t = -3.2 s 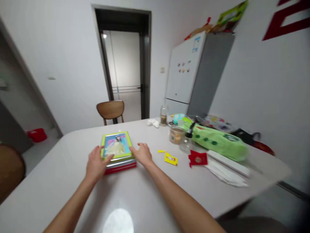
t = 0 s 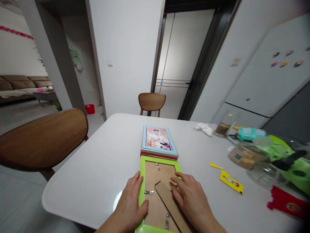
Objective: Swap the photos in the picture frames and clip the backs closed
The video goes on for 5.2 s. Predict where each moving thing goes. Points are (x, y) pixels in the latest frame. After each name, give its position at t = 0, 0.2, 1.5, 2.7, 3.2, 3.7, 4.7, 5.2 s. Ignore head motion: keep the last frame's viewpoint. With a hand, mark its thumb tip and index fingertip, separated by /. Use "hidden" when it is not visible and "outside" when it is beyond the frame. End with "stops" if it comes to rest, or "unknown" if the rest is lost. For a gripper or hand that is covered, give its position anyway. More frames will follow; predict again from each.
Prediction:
green picture frame: (162, 194) (162, 193) (163, 180) (163, 179) (172, 185) (168, 180) (179, 187) (177, 188)
brown backing board of the green frame: (161, 194) (161, 193) (161, 180) (162, 178) (153, 172) (114, 175) (112, 176) (112, 176)
photo of a woman in a gown with paper insert: hidden hidden hidden hidden hidden (167, 179) (147, 177) (148, 183)
left hand: (142, 201)/(143, 177) (141, 201)/(142, 178) (147, 178)/(147, 162) (148, 194)/(144, 171) (144, 169)/(143, 166) (105, 170)/(102, 161) (135, 170)/(133, 152) (130, 182)/(133, 164)
right hand: (172, 186)/(167, 182) (154, 191)/(151, 190) (158, 156)/(157, 156) (168, 185)/(166, 171) (160, 178)/(157, 168) (184, 177)/(184, 166) (194, 177)/(191, 170) (195, 181)/(195, 176)

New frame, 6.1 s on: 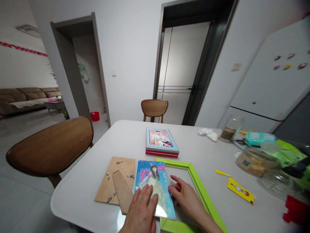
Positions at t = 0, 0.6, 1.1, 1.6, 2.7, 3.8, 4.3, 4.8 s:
green picture frame: (182, 193) (182, 193) (182, 193) (182, 193) (182, 193) (182, 193) (182, 193) (164, 185)
brown backing board of the green frame: (117, 181) (117, 181) (117, 181) (117, 181) (119, 185) (168, 191) (167, 190) (166, 187)
photo of a woman in a gown with paper insert: (154, 188) (163, 174) (185, 195) (181, 190) (174, 191) hidden hidden hidden
left hand: (149, 218)/(159, 197) (157, 183)/(158, 172) (166, 228)/(166, 197) (167, 222)/(169, 204) (112, 216)/(113, 191) (164, 213)/(165, 197) outside/(160, 214) (162, 228)/(157, 215)
right hand: (168, 187)/(167, 177) (174, 175)/(168, 171) (192, 185)/(187, 173) (188, 177)/(184, 174) (126, 203)/(127, 188) (182, 209)/(177, 198) (178, 210)/(172, 200) (175, 229)/(165, 212)

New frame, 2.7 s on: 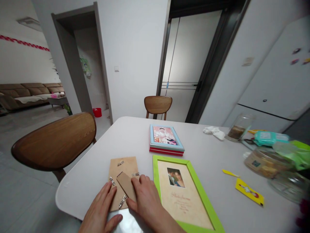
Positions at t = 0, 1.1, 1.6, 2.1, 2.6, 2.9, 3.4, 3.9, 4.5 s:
green picture frame: (180, 190) (180, 190) (180, 190) (173, 185) (174, 187) (175, 186) (175, 185) (173, 187) (169, 184)
brown backing board of the green frame: (124, 183) (174, 190) (172, 188) (172, 186) (173, 188) (173, 187) (173, 187) (173, 188) (170, 185)
left hand: (117, 212)/(117, 188) (170, 212)/(171, 196) outside/(165, 213) (168, 227)/(163, 213) (167, 226)/(162, 212) (166, 225)/(162, 210) (166, 224)/(162, 212) (164, 227)/(162, 213) (165, 226)/(162, 214)
right hand: (131, 200)/(132, 185) (189, 209)/(183, 197) (185, 210)/(178, 199) (182, 228)/(171, 211) (192, 193)/(185, 184) (190, 189)/(184, 183) (189, 182)/(187, 184) (191, 181)/(185, 179) (160, 183)/(155, 182)

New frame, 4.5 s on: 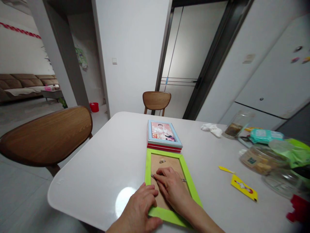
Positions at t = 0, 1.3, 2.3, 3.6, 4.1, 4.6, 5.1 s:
green picture frame: (169, 184) (167, 184) (197, 188) (232, 183) (232, 185) (237, 186) (237, 189)
brown backing board of the green frame: (168, 183) (166, 184) (197, 190) hidden hidden hidden hidden
photo of a woman in a gown with paper insert: hidden hidden hidden (230, 182) (231, 183) (235, 185) (236, 188)
light blue picture frame: (164, 133) (164, 133) (164, 133) (164, 133) (164, 133) (163, 134) (164, 150)
pink portrait photo with paper insert: (163, 132) (163, 132) (163, 132) (163, 132) (163, 132) (163, 133) (162, 149)
red packet: (300, 212) (300, 212) (300, 212) (300, 212) outside outside outside
left hand: (161, 224)/(159, 212) (158, 224)/(158, 210) outside/(194, 186) (222, 209)/(220, 189) (168, 153)/(169, 141) (154, 149)/(159, 140) (160, 177)/(158, 160)
right hand: (158, 180)/(152, 178) (162, 153)/(164, 155) (221, 181)/(207, 161) (236, 197)/(228, 186) outside (260, 179)/(256, 173) (181, 154)/(177, 153)

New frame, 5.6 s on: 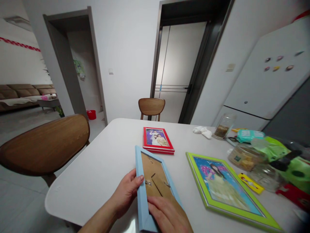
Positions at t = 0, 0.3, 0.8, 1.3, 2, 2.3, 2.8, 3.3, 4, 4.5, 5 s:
light blue picture frame: (157, 184) (158, 190) (157, 190) (156, 189) (158, 189) (158, 189) (157, 190) (156, 190) (155, 190) (160, 192) (161, 189)
brown backing board of the blue frame: (158, 181) (157, 188) (155, 187) (155, 187) (156, 187) (156, 187) (156, 188) (155, 188) (154, 188) (139, 181) (111, 182)
left hand: (145, 176)/(149, 167) (139, 186)/(135, 165) (137, 190)/(136, 172) (136, 190)/(135, 172) (136, 191)/(136, 173) (137, 191)/(136, 172) (136, 192)/(135, 173) (136, 192)/(136, 173) (136, 192)/(135, 173) (126, 172)/(125, 178) (100, 178)/(98, 165)
right hand: (151, 227)/(144, 204) (141, 221)/(137, 207) (165, 190)/(161, 184) (170, 178)/(166, 177) (143, 179)/(141, 183) (156, 196)/(149, 197) (154, 180)/(150, 177) (151, 164)/(148, 164) (163, 200)/(163, 190) (159, 184)/(158, 174) (176, 181)/(177, 171)

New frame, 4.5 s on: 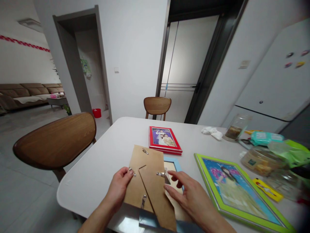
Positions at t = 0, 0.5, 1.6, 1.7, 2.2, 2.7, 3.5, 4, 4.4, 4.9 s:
light blue picture frame: (170, 193) (169, 190) (178, 194) (179, 194) (176, 192) stops
brown backing board of the blue frame: (148, 181) (119, 180) stops
pink portrait photo with paper insert: hidden (168, 189) (148, 184) (150, 187) (150, 186) (151, 166) (181, 193) (176, 191) stops
left hand: (134, 171)/(133, 177) (108, 175)/(106, 162) (130, 185)/(125, 164) (129, 187)/(127, 166) (147, 216)/(152, 187) (149, 180)/(150, 166) outside/(169, 200) outside/(171, 219) outside/(168, 218) outside/(167, 219)
right hand: (168, 185)/(166, 174) (185, 183)/(185, 173) (196, 186)/(196, 176) (196, 187)/(195, 179) (170, 183)/(168, 174) (167, 169)/(162, 164) (188, 176)/(185, 168) (184, 176)/(184, 169) (181, 181)/(180, 173) (184, 181)/(182, 175)

